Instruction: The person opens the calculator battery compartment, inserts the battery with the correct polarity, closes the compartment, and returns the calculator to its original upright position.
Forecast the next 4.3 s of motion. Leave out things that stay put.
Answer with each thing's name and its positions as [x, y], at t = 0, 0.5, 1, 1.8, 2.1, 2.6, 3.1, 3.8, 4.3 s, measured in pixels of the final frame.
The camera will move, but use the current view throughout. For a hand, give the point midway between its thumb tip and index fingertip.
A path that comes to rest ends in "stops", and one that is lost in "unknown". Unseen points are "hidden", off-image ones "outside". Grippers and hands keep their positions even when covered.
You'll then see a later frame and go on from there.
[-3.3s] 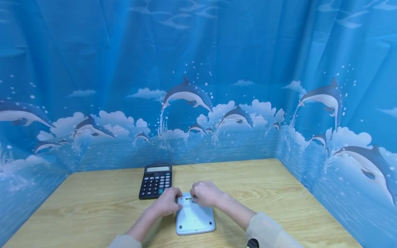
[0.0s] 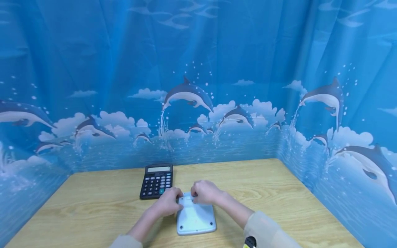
light blue calculator: [196, 214] [196, 214] [196, 214] [194, 214] [194, 214] [195, 211] [195, 209] [194, 202] [193, 193]
left hand: [183, 203] [183, 203] [183, 203] [177, 196] [179, 198] [181, 202] [180, 201] [180, 198] [180, 197]
right hand: [192, 200] [192, 201] [192, 201] [193, 218] [194, 221] [194, 220] [192, 224] [193, 214] [195, 201]

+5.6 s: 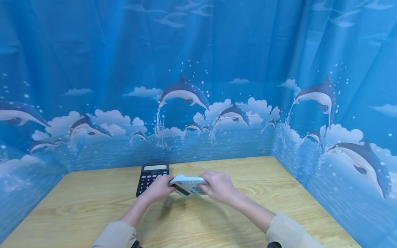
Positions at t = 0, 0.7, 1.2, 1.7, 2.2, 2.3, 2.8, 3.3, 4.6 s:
light blue calculator: [189, 185] [196, 195] [190, 201] [194, 189] [196, 182] [195, 182] [196, 179] [197, 174] [195, 177]
left hand: [176, 188] [177, 184] [177, 181] [174, 181] [177, 182] [178, 183] [179, 174] [180, 170] [180, 183]
right hand: [198, 184] [206, 186] [203, 192] [208, 186] [210, 184] [210, 184] [210, 182] [210, 179] [206, 182]

